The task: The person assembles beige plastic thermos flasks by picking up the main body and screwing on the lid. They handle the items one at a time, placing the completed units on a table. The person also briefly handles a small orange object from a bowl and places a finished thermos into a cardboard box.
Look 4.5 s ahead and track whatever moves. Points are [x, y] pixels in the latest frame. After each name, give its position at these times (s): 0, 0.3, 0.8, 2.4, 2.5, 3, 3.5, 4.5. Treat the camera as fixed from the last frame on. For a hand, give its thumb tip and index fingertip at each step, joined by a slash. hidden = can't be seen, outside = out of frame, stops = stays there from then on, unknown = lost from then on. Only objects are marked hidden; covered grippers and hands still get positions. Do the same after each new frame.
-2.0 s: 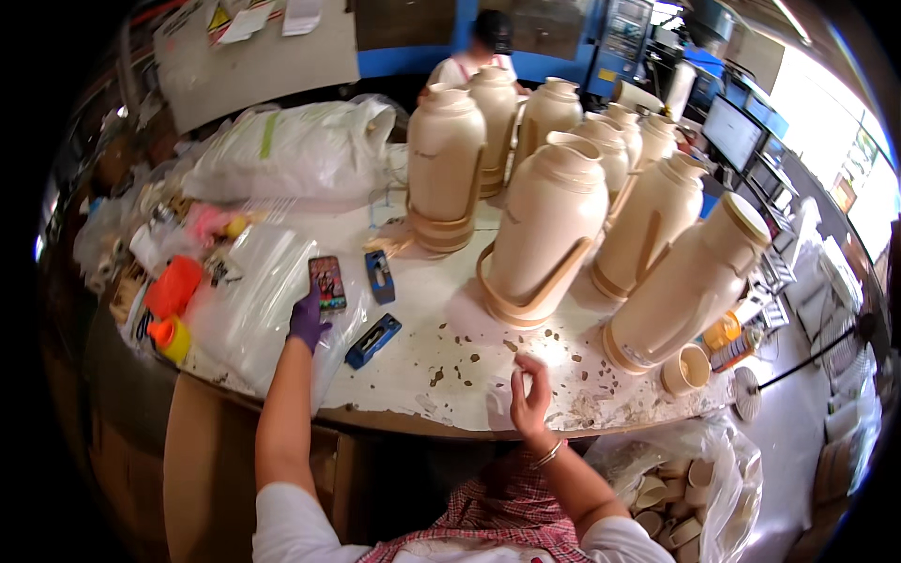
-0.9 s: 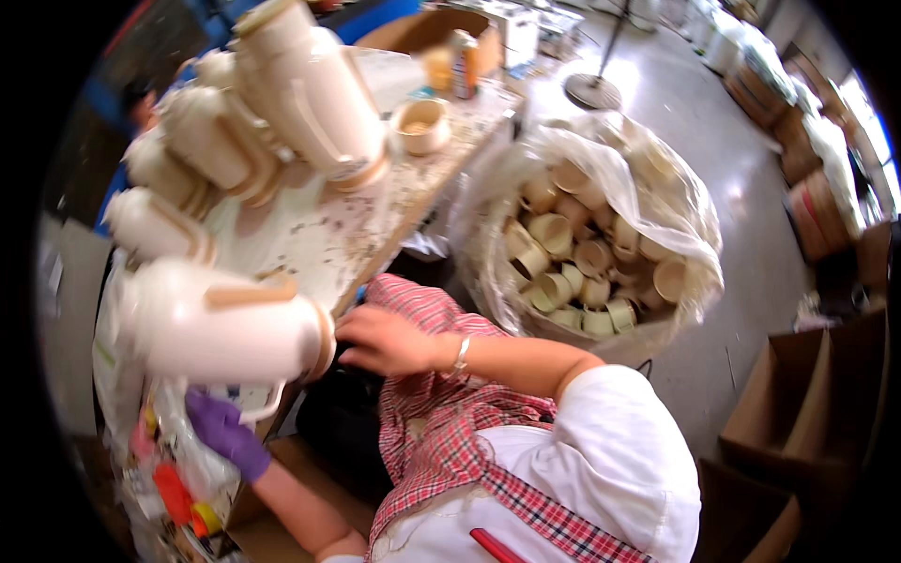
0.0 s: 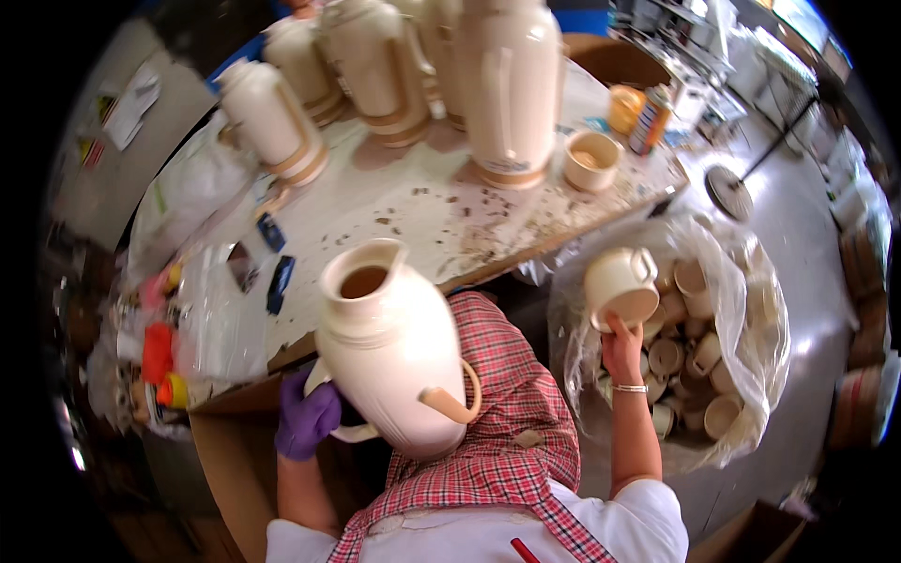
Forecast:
beige thermos body: [394, 355] [411, 396] [426, 434] [361, 402] [374, 425] [356, 384] [392, 188] [424, 113]
beige thermos body: [272, 122] [272, 122] [272, 122] [272, 122] [272, 122] [272, 122] [272, 122] [251, 164]
beige cup lid with tan top: [621, 287] [414, 258] [382, 347] [386, 303] [399, 392] [304, 300] [388, 81] [388, 12]
left hand: [324, 390]/[335, 396] [347, 436]/[351, 418] [386, 464]/[381, 445] [382, 457]/[397, 432] [343, 467]/[354, 452] [342, 426]/[344, 411] [455, 297]/[415, 252] [231, 112]/[215, 106]
right hand: [607, 316]/[613, 300] [412, 280]/[443, 166] [375, 348]/[370, 299] [349, 266]/[356, 213] [346, 286]/[286, 267] [318, 346]/[350, 279] [383, 119]/[441, 116] [619, 377]/[635, 379]

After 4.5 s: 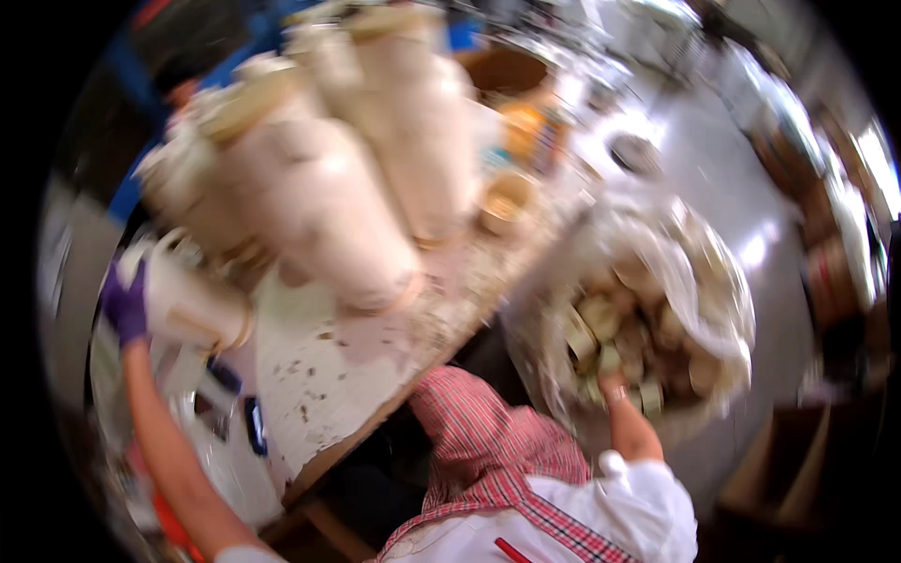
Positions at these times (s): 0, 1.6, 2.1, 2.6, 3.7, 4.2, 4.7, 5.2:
beige thermos body: [183, 298] [253, 388] [253, 388] [311, 473] [423, 475] outside [338, 484] [306, 326]
beige thermos with lid: [420, 127] [420, 127] [420, 127] [420, 127] [420, 127] [420, 127] [420, 127] [439, 112]
beige cup lid with tan top: hidden [506, 524] [381, 520] [306, 401] [437, 380] outside [215, 472] [215, 275]
left hand: [145, 251]/[128, 247] [483, 536]/[426, 462] [355, 505]/[364, 459] [294, 500]/[260, 472] [530, 525]/[454, 465] [393, 562]/[379, 524] [390, 530]/[304, 505] [353, 407]/[280, 363]
right hand: [601, 374]/[616, 369] [563, 426]/[522, 409] [440, 499]/[369, 491] [356, 547]/[129, 411] [404, 399]/[421, 311] outside/[350, 553] [351, 526]/[295, 451] [455, 154]/[493, 138]

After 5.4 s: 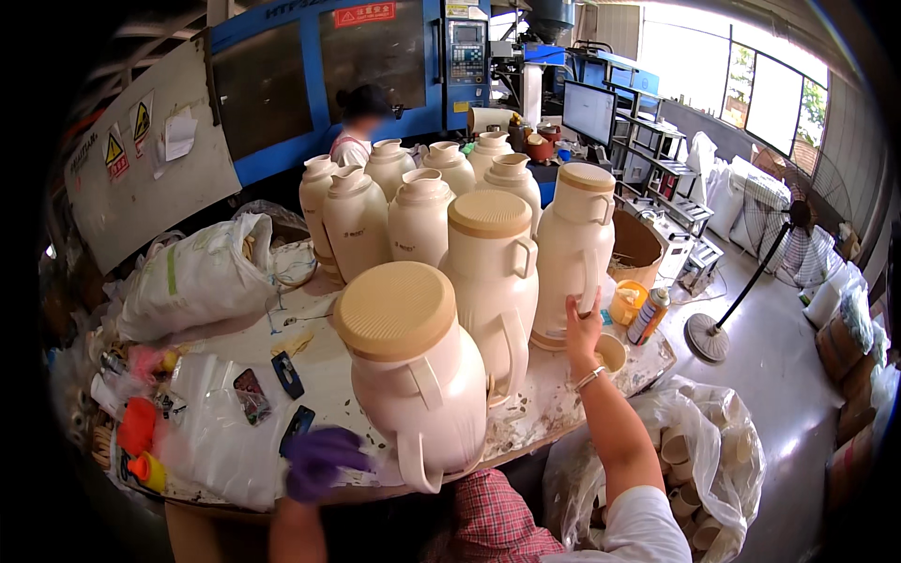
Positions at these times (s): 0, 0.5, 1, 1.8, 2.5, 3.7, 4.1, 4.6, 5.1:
beige thermos body: [493, 310] [504, 304] [527, 316] stops
beige thermos body: [421, 225] [417, 237] [300, 378] [301, 411] [491, 555] outside outside [459, 557] outside
beige cup lid with tan top: [489, 234] [498, 235] [529, 221] stops
beige cup lid with tan top: hidden hidden hidden [632, 515] [640, 489] outside outside [543, 520] outside
left hand: [346, 451]/[352, 424] [429, 211]/[415, 187] [262, 299]/[257, 293] [279, 419]/[278, 402] outside/[426, 559] outside/[450, 552] outside/[451, 554] outside outside
right hand: [569, 297]/[595, 290] [512, 362]/[532, 345] [489, 452]/[506, 427] [607, 517]/[618, 508] [641, 506]/[670, 467] outside/[569, 536] outside/[542, 535] [582, 479]/[572, 464] outside/[477, 531]

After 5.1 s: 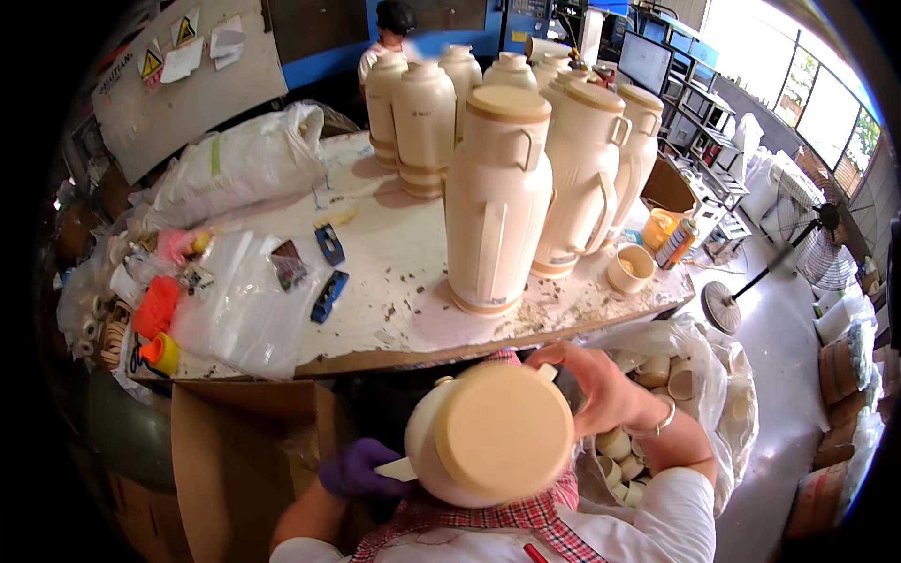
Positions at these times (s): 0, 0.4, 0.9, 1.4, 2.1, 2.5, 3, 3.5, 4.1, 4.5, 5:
beige thermos body: [496, 218] [496, 218] [496, 218] [496, 218] [496, 218] [496, 218] [496, 218] [496, 218] [382, 170] [357, 166] [357, 166]
beige thermos body: [450, 436] [437, 366] [377, 169] [378, 169] [378, 169] [378, 169] [378, 169] [379, 163] [313, 132] stops
beige thermos body: [510, 76] [510, 76] [510, 76] [510, 76] [510, 76] [510, 76] [510, 76] [510, 76] [510, 76] [509, 108] [466, 148]
beige cup lid with tan top: [505, 124] [505, 124] [505, 124] [505, 124] [505, 124] [505, 124] [505, 124] [505, 124] [370, 94] [341, 100] [341, 100]
beige cup lid with tan top: [504, 429] [448, 273] [371, 107] [372, 98] [372, 98] [372, 98] [372, 98] [371, 101] [317, 87] stops
blue utility knife: [329, 243] [329, 243] [329, 243] [333, 239] [309, 238] [316, 241] stops
blue utility knife: [329, 296] [329, 296] [329, 296] [329, 296] [329, 296] [336, 288] [330, 271] [319, 284] stops
left hand: [408, 487]/[416, 476] [414, 436]/[400, 414] [409, 191]/[389, 185] [356, 246]/[327, 240] [326, 241]/[306, 234] [351, 296]/[330, 282] [343, 279]/[334, 268] [389, 225]/[366, 206] [331, 234]/[312, 220] [382, 321]/[382, 308] [453, 259]/[417, 216]
right hand: [545, 452]/[527, 363] [483, 463]/[561, 377] [535, 337]/[540, 317] [460, 353]/[457, 341] [508, 329]/[509, 325] [487, 350]/[488, 345] [497, 357]/[498, 353] [525, 306]/[563, 265] [408, 254]/[421, 213] [509, 131]/[537, 139] [454, 267]/[464, 243]

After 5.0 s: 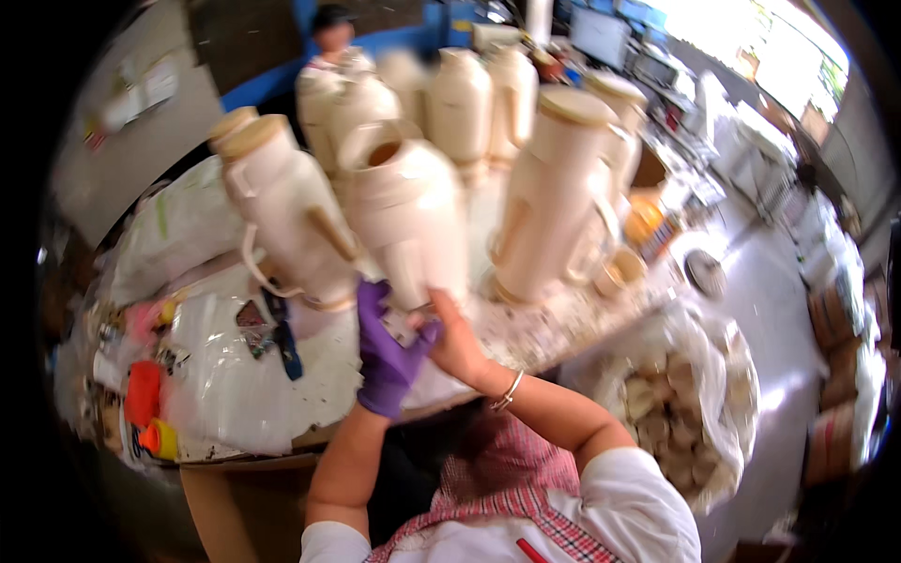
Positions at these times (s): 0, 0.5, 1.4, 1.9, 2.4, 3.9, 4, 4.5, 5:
beige thermos body: [405, 218] [305, 348] [320, 356] [320, 356] [333, 366] [458, 471] [471, 445] [544, 252] [570, 213]
beige thermos body: [366, 115] [366, 115] [366, 115] [366, 115] [366, 115] [366, 115] [366, 115] [366, 115] [408, 176]
beige cup lid with tan top: hidden [631, 433] [563, 488] [446, 552] [258, 276] [461, 398] [472, 349] [545, 142] [592, 122]
left hand: [419, 321]/[367, 282] [254, 394]/[223, 363] [532, 502]/[558, 497] [438, 503]/[436, 481] [304, 390]/[266, 350] [484, 504]/[432, 456] [516, 494]/[464, 450] [562, 272]/[517, 221] [442, 93]/[430, 65]
right hand: [422, 323]/[428, 293] [613, 433]/[624, 428] [565, 456]/[533, 443] [536, 553]/[417, 505] [254, 350]/[170, 239] [470, 445]/[500, 371] [487, 465]/[525, 403] [604, 389]/[615, 370] [619, 442]/[627, 441]

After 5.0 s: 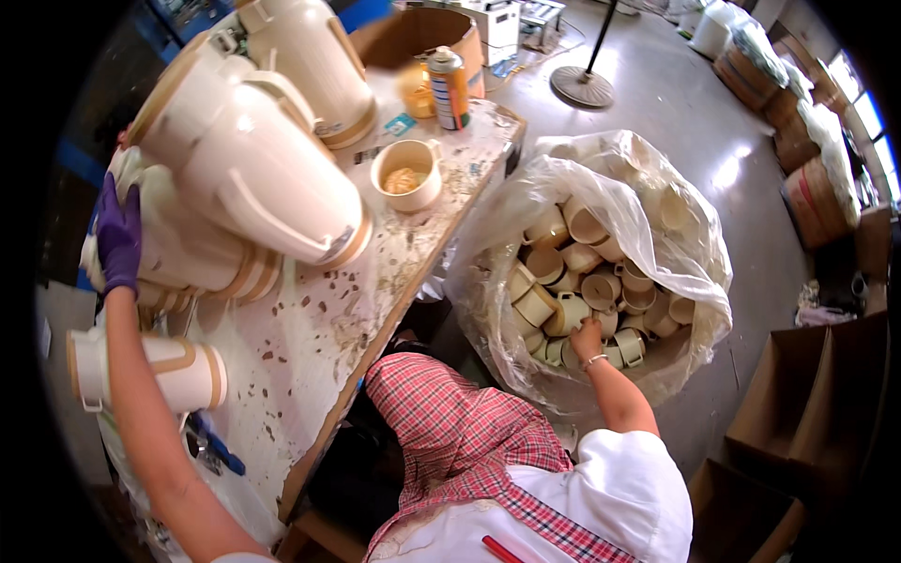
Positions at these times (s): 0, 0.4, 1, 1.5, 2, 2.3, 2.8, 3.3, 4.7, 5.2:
beige thermos body: [190, 239] [189, 305] [192, 429] [228, 406] [240, 407] [248, 407] [345, 497] [315, 485] [271, 219] [271, 219]
beige thermos body: [146, 248] [146, 248] [146, 248] [146, 248] [146, 248] [146, 248] [146, 248] [146, 248] [162, 305] [209, 450]
beige cup lid with tan top: [569, 315] [525, 284] [525, 347] [420, 368] [137, 412] [149, 399] [204, 488] [192, 391] [149, 176] [149, 176]
left hand: [126, 189]/[107, 179] [99, 341]/[95, 327] [143, 477]/[128, 467] [210, 473]/[188, 466] [206, 457]/[183, 444] [239, 465]/[211, 456] [283, 555]/[251, 509] [325, 562]/[247, 535] [138, 297]/[126, 285] [136, 415]/[104, 415]
right hand: [571, 325]/[581, 318] [527, 292]/[550, 288] [539, 376]/[517, 323] [428, 427]/[392, 340] [167, 526]/[107, 492] [160, 520]/[102, 460] unknown

